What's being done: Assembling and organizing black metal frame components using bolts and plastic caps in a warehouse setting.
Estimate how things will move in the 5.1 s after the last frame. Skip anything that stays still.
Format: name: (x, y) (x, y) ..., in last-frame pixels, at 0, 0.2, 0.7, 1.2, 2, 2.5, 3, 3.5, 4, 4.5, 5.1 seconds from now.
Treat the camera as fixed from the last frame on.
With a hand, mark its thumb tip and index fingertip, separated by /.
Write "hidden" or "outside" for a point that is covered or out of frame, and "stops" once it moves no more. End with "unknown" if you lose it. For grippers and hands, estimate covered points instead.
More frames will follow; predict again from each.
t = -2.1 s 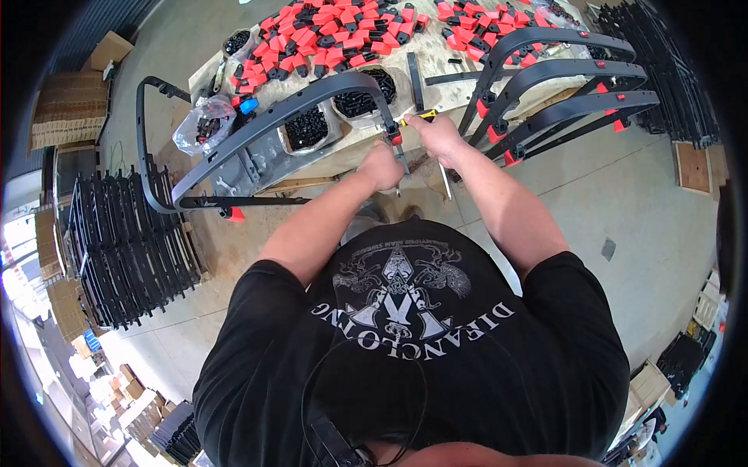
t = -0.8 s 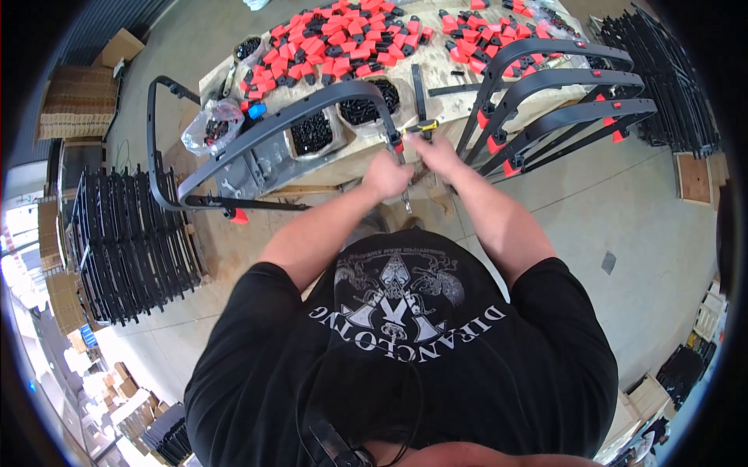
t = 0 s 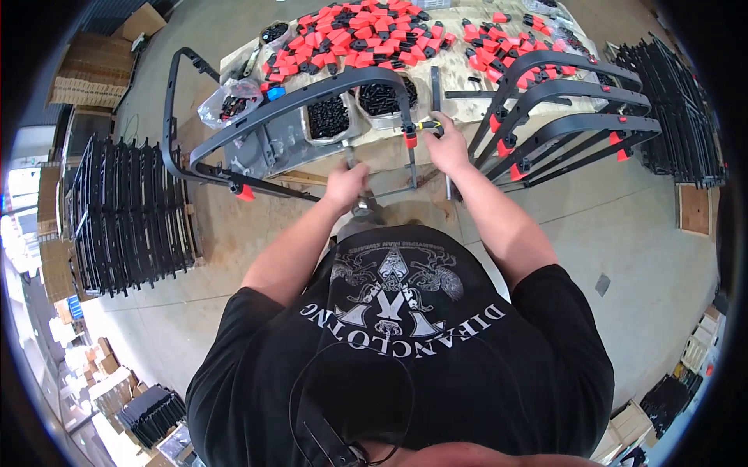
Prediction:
black U-shaped metal frame: (298, 97) (298, 97) (298, 97) (298, 97) (310, 126) (296, 125) (305, 132) (314, 132) (330, 140) (312, 132) (258, 124)
silver ratchet wrench: (352, 163) (295, 169) (284, 150) stops
yellow T-handle wrench: (432, 126) (434, 123) (398, 220) (301, 144) stops
left hand: (368, 166)/(365, 166) (310, 175)/(307, 173) (294, 198)/(289, 188) (265, 225)/(265, 220) (262, 196)/(257, 197) (254, 190)/(251, 198) (264, 201)/(254, 199) (266, 192)/(261, 185) (264, 193)/(260, 184) (263, 197)/(258, 189) (229, 106)/(231, 107)
right hand: (425, 136)/(438, 121) (420, 131)/(439, 117) (360, 203)/(360, 197) (324, 178)/(333, 173) (421, 155)/(435, 157) (398, 138)/(410, 148) (404, 139)/(415, 145) (407, 145)/(420, 152) (414, 140)/(436, 134) (312, 23)/(320, 13) (295, 72)/(306, 68)

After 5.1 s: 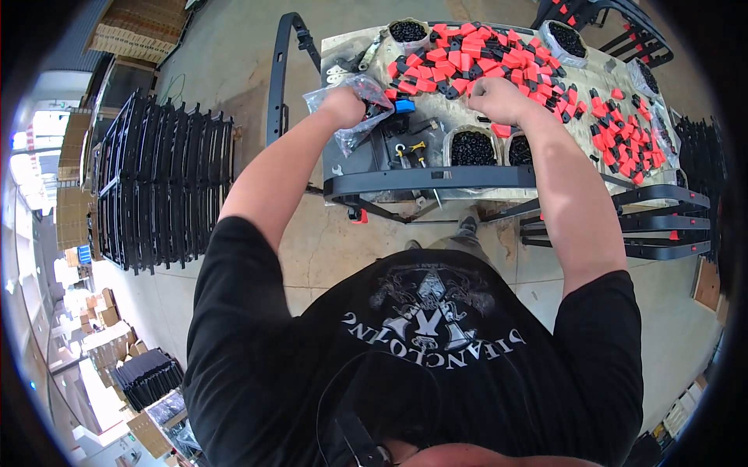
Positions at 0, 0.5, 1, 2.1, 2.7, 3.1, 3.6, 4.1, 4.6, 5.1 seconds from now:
black U-shaped metal frame: (444, 177) (444, 177) (444, 177) (444, 177) (500, 170) (501, 171) (463, 171) (463, 171) (468, 229) (572, 288)
small red and black clip: hidden hidden (427, 149) (442, 168) hidden hidden hidden (445, 168) (446, 226) (580, 307)
left hand: (359, 106)/(356, 105) (347, 105)/(346, 103) (425, 161)/(422, 144) (429, 166)/(435, 157) (523, 197)/(496, 170) (524, 191)/(488, 167) (447, 167)/(453, 166) (437, 172)/(452, 156) (430, 225)/(428, 190) (499, 290)/(487, 265)
right hand: (468, 106)/(474, 103) (468, 109)/(473, 105) (475, 100)/(482, 99) (477, 98)/(484, 97) (474, 98)/(483, 98) (475, 100)/(481, 97) (481, 94)/(488, 96) (490, 96)/(495, 96) (474, 177)/(480, 167) (634, 315)/(629, 309)

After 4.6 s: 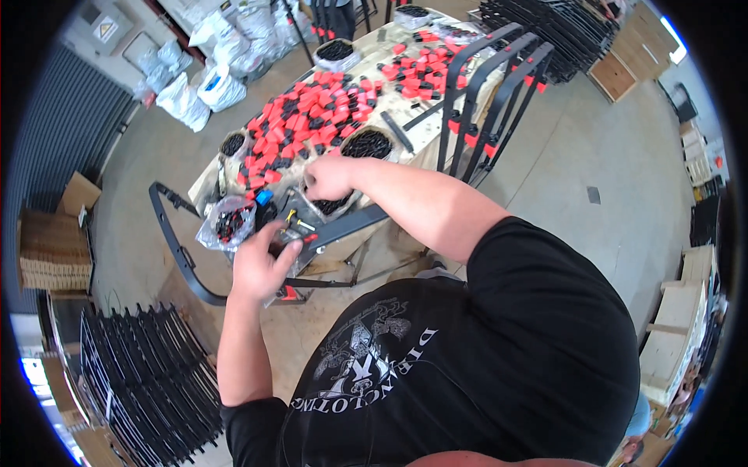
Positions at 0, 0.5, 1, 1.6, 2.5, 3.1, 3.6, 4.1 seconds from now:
black U-shaped metal frame: (333, 230) (462, 182) (553, 105) (534, 81) (524, 109) stops
black U-shaped metal frame: (171, 243) (171, 243) (171, 243) (171, 243) (171, 243) (152, 286) (218, 312) (305, 249)
small red and black clip: (310, 239) (447, 186) (549, 105) (546, 73) stops
left hand: (298, 247)/(283, 229) (371, 239)/(347, 233) (525, 131)/(508, 131) (532, 99)/(517, 105) (389, 147)/(372, 135) (174, 311)/(168, 317) (300, 309)/(297, 318) (317, 272)/(289, 278)
right hand: (313, 198)/(316, 190) (524, 145)/(519, 148) (608, 88)/(599, 87) (566, 268)/(567, 275) (535, 214)/(536, 218) (478, 218)/(483, 217) (419, 227)/(421, 223) (417, 232)/(410, 230)

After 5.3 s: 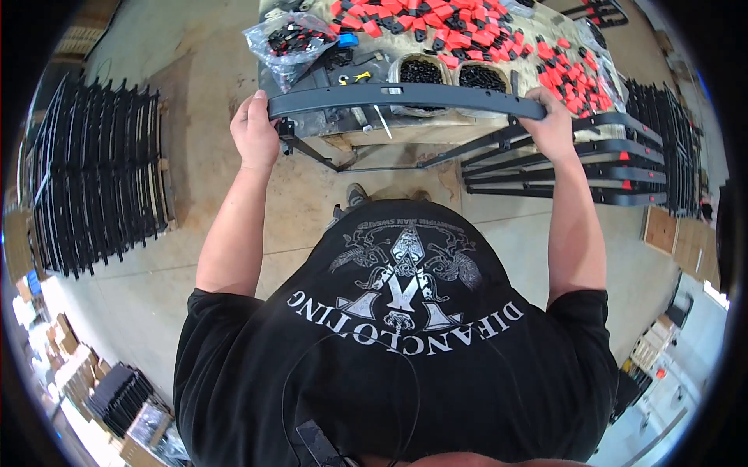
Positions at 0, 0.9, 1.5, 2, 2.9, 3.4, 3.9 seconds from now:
black U-shaped metal frame: (407, 95) (413, 70) (403, 75) stops
handful of black bolts: hidden hidden hidden (498, 91) (490, 145) (483, 180) (507, 167)
left hand: (256, 94)/(270, 102) (244, 157)/(243, 161) (318, 241)/(322, 243) (334, 245)/(332, 249) (425, 92)/(423, 86) (471, 135)/(469, 120) (463, 75)/(465, 67)
right hand: (521, 114)/(525, 104) (504, 93)/(502, 85) (473, 94)/(470, 88) (499, 84)/(487, 74) (500, 219)/(497, 225) (493, 165)/(478, 166) (511, 147)/(513, 160)

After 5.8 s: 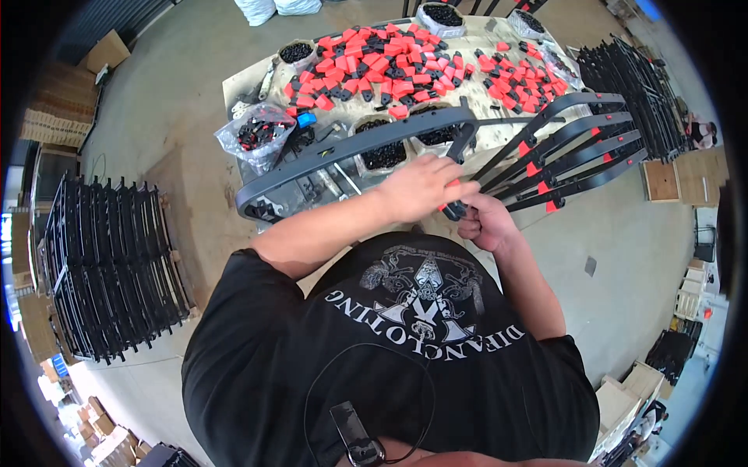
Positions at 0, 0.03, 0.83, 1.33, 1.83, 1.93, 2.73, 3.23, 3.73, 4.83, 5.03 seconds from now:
red and black plastic latch: (451, 205) (447, 208) (325, 187) (390, 190) (436, 188) (439, 188) (448, 184) (446, 183) stops
red and black plastic latch: (453, 184) (445, 184) (315, 177) (326, 181) stops
handful of black bolts: (472, 214) (467, 215) (467, 195) (467, 185) (472, 182) (473, 181) (465, 169) stops
left hand: (442, 199)/(471, 184) (438, 197)/(464, 184) (321, 177)/(303, 191) (401, 181)/(397, 185) (451, 184)/(445, 182) (454, 183)/(445, 181) (461, 178)/(454, 173) (460, 176)/(453, 180) (459, 178)/(455, 183) (457, 183)/(446, 184) (458, 181)/(446, 178)
right hand: (466, 194)/(473, 205) (461, 194)/(469, 206) (459, 213)/(463, 222) (470, 172)/(461, 176) (468, 170)/(464, 171) (470, 164)/(464, 167) (460, 151)/(457, 165) (460, 151)/(466, 168) (461, 152)/(456, 165) stops

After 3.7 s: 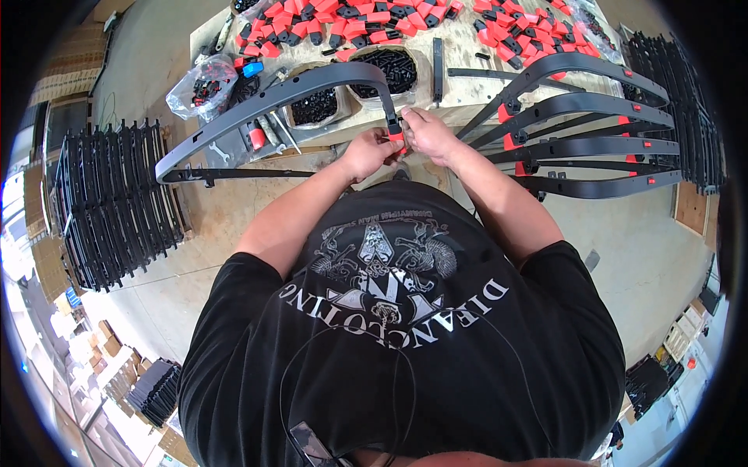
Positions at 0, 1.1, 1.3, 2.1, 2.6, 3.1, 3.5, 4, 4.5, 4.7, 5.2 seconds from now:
red and black plastic latch: (396, 138) (397, 136) (395, 135) (401, 139) (395, 140) (398, 135) (401, 129) (391, 132) (385, 126) (387, 130) (399, 133)
handful of black bolts: (408, 128) (405, 126) (404, 127) (412, 131) hidden hidden hidden (444, 145) (410, 157) (411, 155) (442, 173)
left hand: (401, 140)/(400, 144) (401, 144)/(392, 143) (403, 142)/(395, 136) (409, 147)/(401, 156) (410, 147)/(402, 152) (413, 142)/(401, 151) (412, 136)/(398, 135) (409, 143)/(396, 142) (397, 137)/(391, 136) (394, 137)/(392, 132) (292, 138)/(287, 141)
right hand: (404, 109)/(396, 124) (402, 112)/(399, 123) (401, 111)/(398, 122) (408, 116)/(411, 129) (400, 117)/(397, 130) (403, 111)/(403, 121) (406, 112)/(401, 127) (435, 128)/(442, 137) (404, 141)/(400, 150) (400, 144)/(399, 150) (433, 160)/(434, 168)

